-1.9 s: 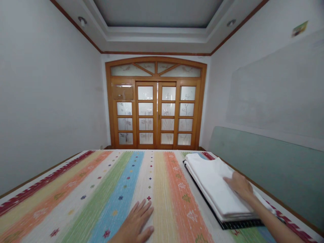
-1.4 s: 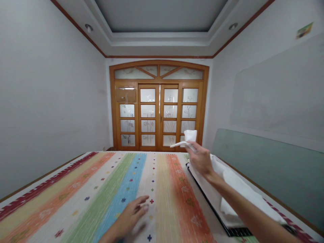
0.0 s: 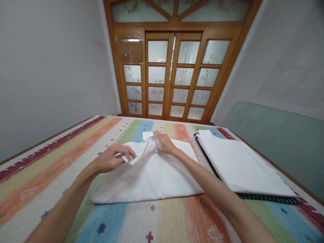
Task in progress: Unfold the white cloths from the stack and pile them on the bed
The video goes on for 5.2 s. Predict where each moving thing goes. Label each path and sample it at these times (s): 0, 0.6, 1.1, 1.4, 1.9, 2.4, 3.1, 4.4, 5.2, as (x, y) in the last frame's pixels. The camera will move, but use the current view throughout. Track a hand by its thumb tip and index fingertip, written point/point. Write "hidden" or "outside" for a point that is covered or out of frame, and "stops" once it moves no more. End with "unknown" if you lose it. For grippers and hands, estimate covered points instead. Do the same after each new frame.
white shirt: (149, 172) (151, 174) (144, 179) (147, 192) (150, 188) (153, 176) (159, 175) (160, 178) (159, 173)
left hand: (127, 160)/(128, 166) (143, 166)/(142, 157) (136, 174)/(134, 176) (152, 199)/(150, 194) (166, 202)/(164, 178) (179, 170)/(174, 168) (156, 149)/(160, 146) (163, 146)/(164, 152) (145, 131)/(146, 134)
right hand: (159, 148)/(153, 132) (177, 187)/(169, 179) (171, 172)/(164, 159) (161, 157)/(154, 149) (160, 143)/(157, 144) (148, 151)/(151, 148) (160, 147)/(161, 148) (164, 145)/(167, 151) (179, 137)/(181, 139)

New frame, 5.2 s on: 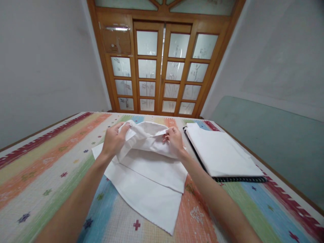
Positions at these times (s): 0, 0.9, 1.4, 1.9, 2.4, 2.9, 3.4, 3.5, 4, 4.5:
white shirt: (146, 165) (139, 163) (135, 150) (137, 162) (136, 164) (138, 173) stops
left hand: (130, 125)/(132, 129) (95, 106)/(99, 108) (59, 101)/(63, 103) (102, 106)/(104, 108) (99, 125)/(102, 127) (125, 154)/(127, 151) (134, 155)/(135, 144) (134, 154)/(133, 149) (134, 153)/(135, 157) (134, 154)/(137, 156)
right hand: (166, 130)/(168, 132) (145, 160)/(152, 157) (194, 126)/(193, 127) (149, 140)/(148, 141) (134, 135)/(136, 140) (136, 155)/(137, 160) (134, 150)/(137, 156) (135, 149)/(137, 155) (135, 148)/(138, 154) (135, 155)/(139, 160)

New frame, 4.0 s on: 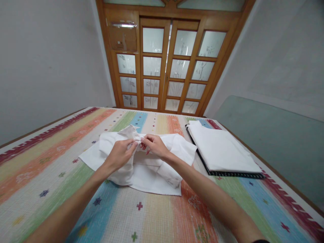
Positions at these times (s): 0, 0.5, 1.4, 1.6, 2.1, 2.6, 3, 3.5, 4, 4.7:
left hand: (138, 143)/(139, 148) (139, 145)/(141, 147) (141, 151)/(141, 150) stops
right hand: (139, 139)/(142, 145) (139, 146)/(143, 150) (142, 148)/(146, 152) (142, 147)/(145, 151) (140, 148)/(143, 151) (139, 146)/(141, 150) (136, 143)/(141, 148) stops

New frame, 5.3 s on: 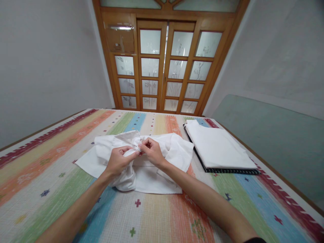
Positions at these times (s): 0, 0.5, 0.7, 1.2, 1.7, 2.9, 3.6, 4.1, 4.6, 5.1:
white shirt: (139, 164) (140, 163) (140, 155) (133, 157) (127, 141) (128, 153) (134, 158) (135, 159) stops
left hand: (139, 153)/(137, 153) (137, 147)/(134, 148) (129, 140)/(127, 139) (117, 113)/(115, 111) (84, 105)/(79, 103) (118, 132)/(116, 132) (136, 139)/(140, 139) (136, 140)/(138, 141) (136, 140)/(139, 147) (138, 144)/(139, 149)
right hand: (138, 144)/(143, 148) (148, 135)/(152, 138) (163, 122)/(166, 125) (138, 145)/(139, 143) (159, 146)/(158, 145) (129, 141)/(129, 142) (140, 135)/(142, 139) (136, 137)/(139, 140) (137, 138)/(139, 141) (135, 142)/(138, 144)

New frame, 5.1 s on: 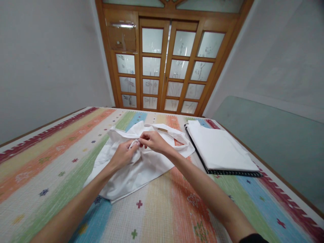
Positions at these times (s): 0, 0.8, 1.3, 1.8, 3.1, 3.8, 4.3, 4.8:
left hand: (140, 144)/(141, 149) (141, 148)/(143, 151) (144, 154)/(142, 159) (143, 153)/(143, 156) (142, 158)/(143, 161) (129, 143)/(129, 145) (130, 146)/(135, 145) (141, 148)/(142, 152)
right hand: (138, 141)/(140, 144) (140, 145)/(141, 148) (143, 151)/(143, 153) (141, 151)/(142, 153) (136, 150)/(142, 152) (139, 146)/(144, 149) (143, 142)/(144, 147) (145, 144)/(147, 149)

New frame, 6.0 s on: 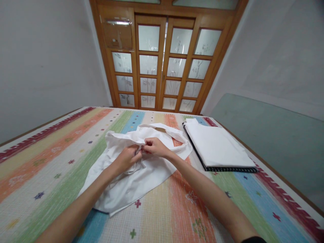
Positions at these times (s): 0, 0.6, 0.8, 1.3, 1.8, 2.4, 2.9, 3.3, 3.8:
left hand: (141, 151)/(141, 155) (142, 150)/(145, 152) (142, 150)/(144, 153) (142, 149)/(142, 154) (141, 150)/(138, 158) (119, 129)/(119, 135) unknown
right hand: (143, 149)/(146, 151) (141, 145)/(145, 148) (142, 145)/(146, 148) (143, 144)/(146, 145) (155, 132)/(156, 134) (147, 151)/(151, 155) (144, 151)/(144, 153) (136, 140)/(138, 147) (140, 141)/(143, 148)

